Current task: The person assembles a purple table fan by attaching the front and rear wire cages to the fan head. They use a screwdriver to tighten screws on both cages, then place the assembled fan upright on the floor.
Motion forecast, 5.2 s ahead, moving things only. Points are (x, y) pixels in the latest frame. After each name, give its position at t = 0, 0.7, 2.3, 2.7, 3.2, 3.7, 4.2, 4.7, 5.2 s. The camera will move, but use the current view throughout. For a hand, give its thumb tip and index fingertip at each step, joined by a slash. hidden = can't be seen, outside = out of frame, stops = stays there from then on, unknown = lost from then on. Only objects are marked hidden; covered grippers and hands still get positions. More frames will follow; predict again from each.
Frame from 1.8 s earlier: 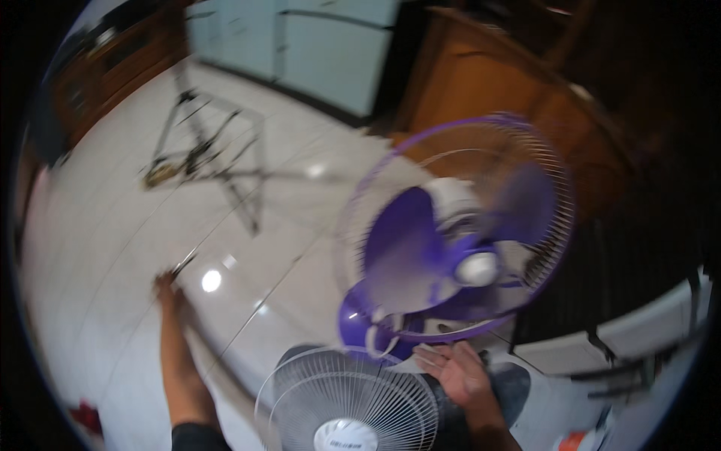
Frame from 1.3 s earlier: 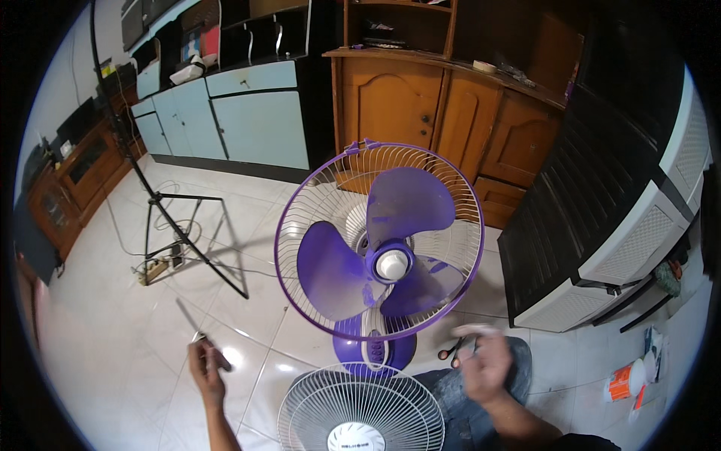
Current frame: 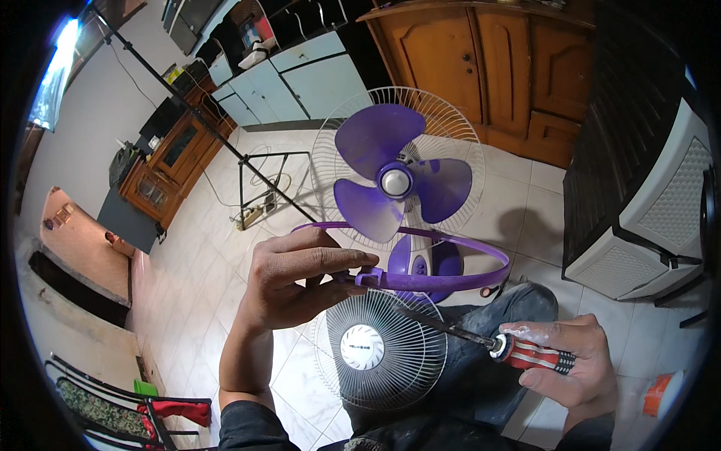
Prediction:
red and white handled screwdriver: (501, 347) (467, 347) (474, 315) (471, 301) (486, 290) (555, 272) (546, 274) (537, 275) (527, 276)
purple fan rim ring: (399, 258) (396, 281) (400, 290) (404, 280) (412, 283) (395, 180) (403, 170) stops
left hand: (366, 295)/(369, 258) (344, 327)/(351, 290) (357, 303)/(370, 277) (353, 291)/(367, 265) (358, 294)/(369, 267) (353, 101)/(354, 90) (362, 93)/(364, 91) (359, 97)/(364, 85) (320, 158)/(316, 135)
right hand: (518, 379)/(511, 323) (490, 388)/(478, 332) (497, 355)/(505, 313) (493, 326)/(515, 288) (525, 253)/(533, 248) (555, 282)/(562, 280) (546, 277)/(552, 273) (460, 128)/(464, 110) (501, 158)/(503, 144)

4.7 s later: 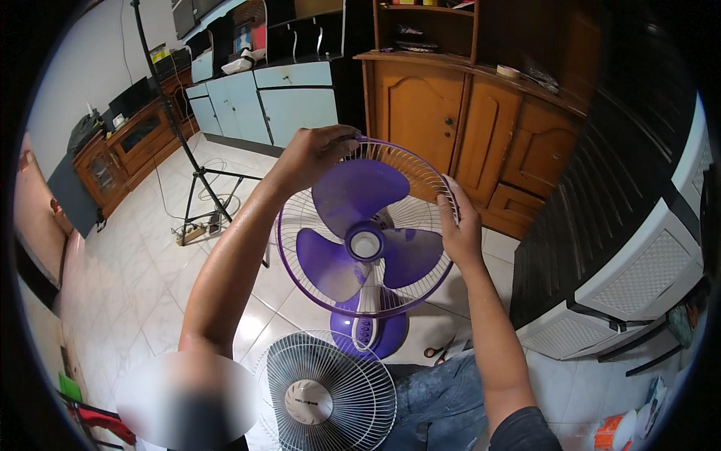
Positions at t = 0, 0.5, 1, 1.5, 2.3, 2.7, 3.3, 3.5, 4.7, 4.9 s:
left hand: (346, 144)/(353, 132) (286, 199)/(288, 172) (290, 200)/(293, 174) (286, 210)/(282, 187) (275, 198)/(275, 185) (279, 200)/(281, 186) (279, 184)/(281, 178) (281, 184)/(281, 178) (272, 213)/(273, 198) (274, 213)/(274, 201)
right hand: (442, 199)/(448, 180) (472, 232)/(474, 217) (360, 340)/(390, 311) (366, 337)/(394, 313) (451, 248)/(467, 221) (463, 234)/(466, 213) (455, 240)/(459, 212) (464, 224)/(462, 203) (456, 226)/(446, 210) (457, 226)/(447, 210)

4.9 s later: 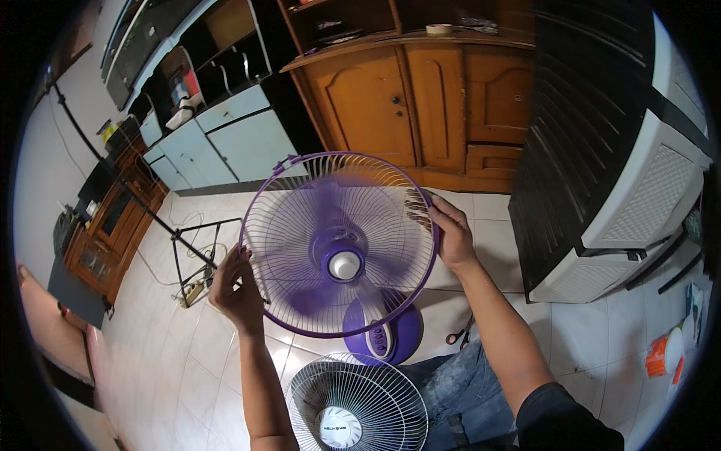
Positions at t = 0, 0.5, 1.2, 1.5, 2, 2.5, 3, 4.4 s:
left hand: (242, 258)/(237, 247) (246, 267)/(240, 251) (275, 324)/(242, 269) (281, 324)/(252, 289) (304, 335)/(269, 305) (311, 335)/(299, 319) (307, 332)/(308, 333) (302, 331)/(305, 329)
right hand: (431, 208)/(416, 194) (431, 210)/(416, 196) (436, 205)/(420, 187) (435, 206)/(418, 188) (437, 204)/(420, 186) (436, 202)/(418, 188) (435, 204)/(416, 190) (397, 312)/(392, 311)

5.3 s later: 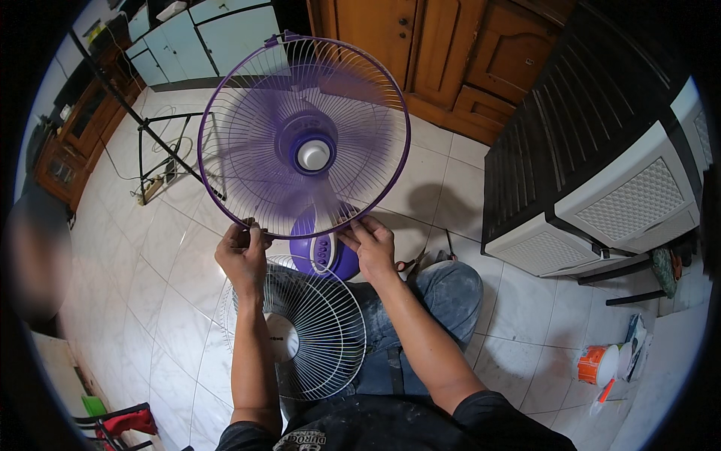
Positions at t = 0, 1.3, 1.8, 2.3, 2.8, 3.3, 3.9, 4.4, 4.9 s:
purple fan rim ring: (304, 136) (305, 140) (307, 147) (310, 150) (301, 147) (301, 147) (289, 151) (315, 154) (325, 149)
left hand: (254, 225)/(256, 222) (251, 222)/(254, 221) (253, 223)/(256, 223) (257, 224)/(259, 224) (250, 221)/(252, 221) (251, 223)/(253, 221) (248, 226)/(249, 222) (259, 227)/(260, 224) (267, 231)/(268, 228)
right hand: (354, 220)/(347, 213) (412, 135)/(402, 134) (423, 83)/(417, 75) (455, 125)/(452, 120) (350, 288)/(331, 267) (353, 305)/(336, 280) (392, 236)/(392, 228) (367, 84)/(374, 67) (389, 82)/(379, 55)

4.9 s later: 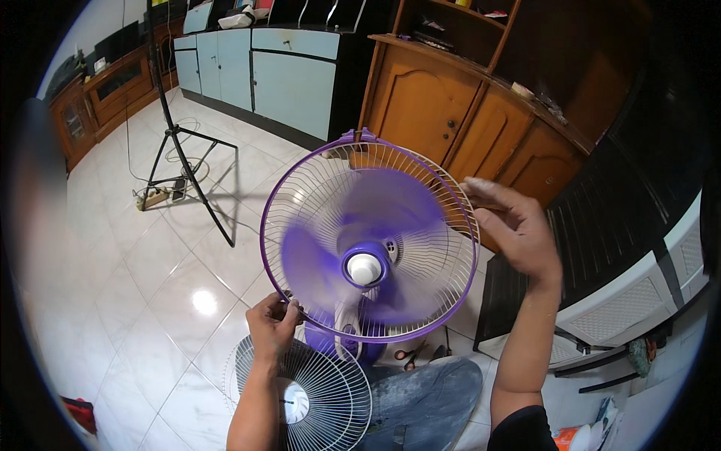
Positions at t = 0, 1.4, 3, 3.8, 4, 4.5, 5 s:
right hand: (476, 212)/(470, 181) (460, 190)/(452, 179) (490, 260)/(493, 245) (490, 254)/(492, 236) (491, 254)/(492, 239) (486, 264)/(488, 250) (464, 296)/(469, 286)

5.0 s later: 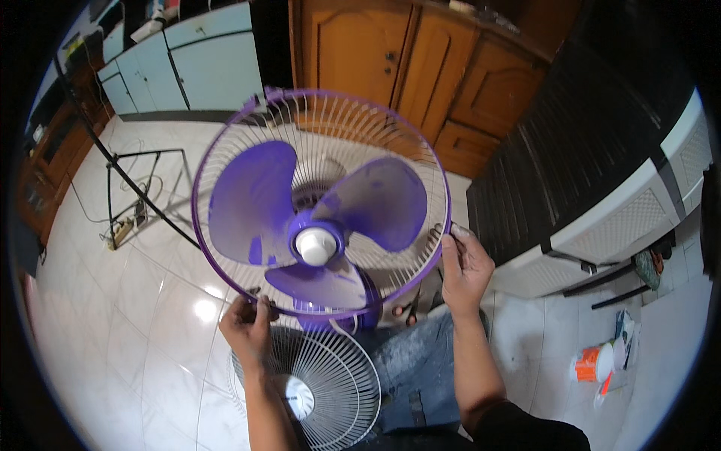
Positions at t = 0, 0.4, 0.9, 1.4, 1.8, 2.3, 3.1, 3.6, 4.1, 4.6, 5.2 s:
purple fan rim ring: (321, 204) (321, 197) (326, 198) (328, 198) (332, 199) (334, 198) (337, 196) stops
left hand: (263, 296)/(261, 292) (265, 296)/(265, 294) (267, 298)/(264, 294) (267, 298)/(263, 292) (268, 297)/(264, 290) (271, 298)/(267, 290) (271, 298)/(269, 291) (292, 302)/(267, 287) (303, 310)/(267, 280) (314, 309)/(284, 284) (314, 308)/(279, 280)
right hand: (445, 240)/(447, 228) (437, 257)/(440, 240) (414, 282)/(439, 242) (393, 299)/(424, 251) (380, 306)/(388, 272) (366, 310)/(372, 283) (355, 307)/(350, 292) (356, 306)/(358, 285) (352, 307)/(357, 284) (349, 306)/(357, 286) (349, 302)/(356, 287)

